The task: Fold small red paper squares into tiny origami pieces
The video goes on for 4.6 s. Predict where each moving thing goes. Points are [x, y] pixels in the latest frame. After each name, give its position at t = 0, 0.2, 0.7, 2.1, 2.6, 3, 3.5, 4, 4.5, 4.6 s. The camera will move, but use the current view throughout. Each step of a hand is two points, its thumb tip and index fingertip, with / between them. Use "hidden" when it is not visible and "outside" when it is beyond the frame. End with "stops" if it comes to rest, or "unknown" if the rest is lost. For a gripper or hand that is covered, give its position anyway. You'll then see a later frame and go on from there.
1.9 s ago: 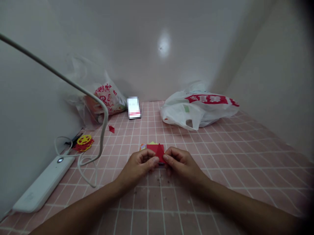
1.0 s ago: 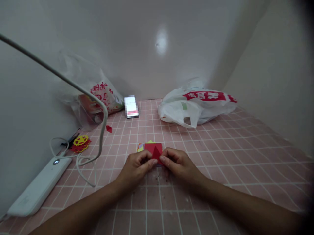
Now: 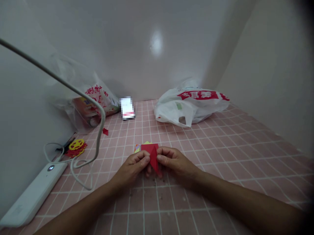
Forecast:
small red folded origami paper: [154, 159] [154, 159] [154, 161] [153, 159] [156, 159] [157, 163] [156, 166] [158, 165] [157, 160] [156, 158]
left hand: [152, 156]/[150, 166] [151, 156]/[150, 165] [152, 157]/[150, 167] [151, 164]/[152, 158] [153, 167]/[158, 166] [147, 157]/[151, 154] [154, 160]/[153, 164] [154, 161]/[152, 164] [152, 158]/[149, 162] [151, 156]/[149, 161]
right hand: [156, 157]/[155, 162] [155, 157]/[156, 163] [157, 158]/[155, 163] [157, 164]/[156, 169] [158, 162]/[156, 163] [159, 163]/[158, 169] [156, 162]/[155, 167] [159, 161]/[155, 163] stops

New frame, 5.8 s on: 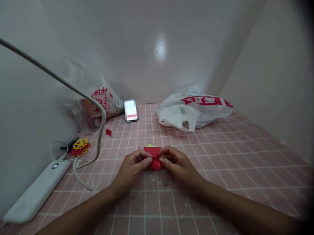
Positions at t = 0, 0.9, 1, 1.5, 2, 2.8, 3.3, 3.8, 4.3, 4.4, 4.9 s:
left hand: [154, 158]/[152, 160] [156, 163]/[154, 161] [156, 163]/[154, 157] [154, 163]/[153, 161] [153, 164]/[153, 165] [155, 165]/[154, 166] [154, 162]/[154, 164] [154, 165]/[154, 164] [154, 163]/[151, 165] [155, 164]/[151, 165] [154, 166]/[153, 167]
right hand: [160, 159]/[159, 159] [158, 163]/[155, 161] [158, 164]/[154, 162] [158, 165]/[157, 162] [160, 163]/[159, 164] [159, 163]/[161, 167] [159, 164]/[160, 167] stops

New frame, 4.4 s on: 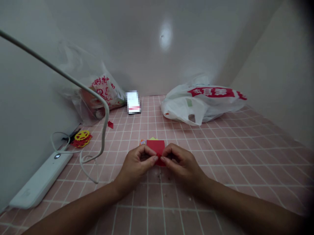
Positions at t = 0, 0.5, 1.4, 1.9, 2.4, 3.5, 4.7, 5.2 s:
small red folded origami paper: [159, 159] [160, 161] [159, 165] [159, 161] [160, 164] [159, 164] [159, 166] [160, 164]
left hand: [159, 157]/[155, 158] [158, 159]/[157, 161] [159, 163]/[157, 166] [157, 156]/[155, 162] [160, 160]/[158, 162] [157, 160]/[159, 165] [157, 159]/[156, 166] [159, 165]/[158, 167]
right hand: [162, 157]/[163, 160] [161, 159]/[162, 162] [160, 161]/[164, 164] [162, 155]/[162, 159] [159, 160]/[166, 165] [160, 160]/[164, 166] [159, 162]/[165, 168] [160, 161]/[163, 165]

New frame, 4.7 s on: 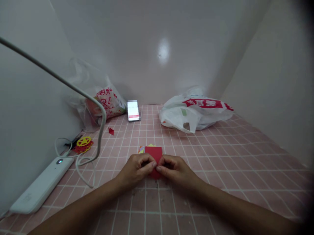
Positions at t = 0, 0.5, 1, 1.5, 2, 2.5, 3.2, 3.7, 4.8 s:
small red folded origami paper: [156, 171] [157, 169] [158, 166] [155, 163] [155, 161] [154, 165] [156, 159] stops
left hand: [155, 164]/[154, 171] [156, 170]/[156, 172] [157, 165]/[153, 168] [153, 154]/[153, 164] [156, 162]/[150, 168] [154, 160]/[152, 166] [156, 158]/[153, 159] [158, 162]/[154, 161] [157, 161]/[155, 162]
right hand: [157, 167]/[162, 172] [158, 166]/[161, 170] [160, 161]/[163, 167] [160, 160]/[164, 166] [159, 158]/[163, 165] [158, 164]/[162, 169] [156, 165]/[156, 167] [160, 163]/[159, 163] [161, 160]/[160, 165]

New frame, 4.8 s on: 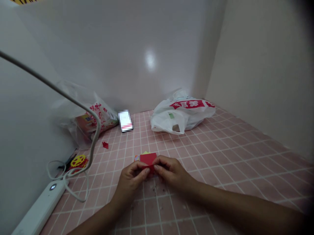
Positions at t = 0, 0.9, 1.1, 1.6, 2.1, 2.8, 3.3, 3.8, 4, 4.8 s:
left hand: [150, 169]/[149, 171] [150, 169]/[149, 173] [149, 168]/[148, 172] [152, 169]/[151, 173] [152, 174]/[148, 178] [150, 171]/[147, 178] [149, 170]/[148, 172] [150, 172]/[151, 167] stops

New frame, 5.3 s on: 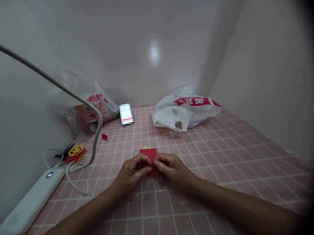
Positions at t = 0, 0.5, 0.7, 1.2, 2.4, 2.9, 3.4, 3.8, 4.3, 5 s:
left hand: [151, 168]/[150, 167] [151, 167]/[149, 168] [150, 166]/[149, 168] [150, 166]/[148, 167] [149, 163]/[145, 156] [155, 168]/[153, 172] [153, 164]/[151, 178] [150, 162]/[148, 173] [156, 169]/[152, 173] [149, 161]/[147, 171]
right hand: [153, 163]/[158, 171] [154, 165]/[160, 173] [153, 165]/[159, 173] [153, 165]/[159, 173] [152, 164]/[156, 169] [154, 160]/[158, 166] [152, 160]/[156, 167] [151, 161]/[156, 168] [152, 159]/[156, 167] [154, 157]/[157, 164]

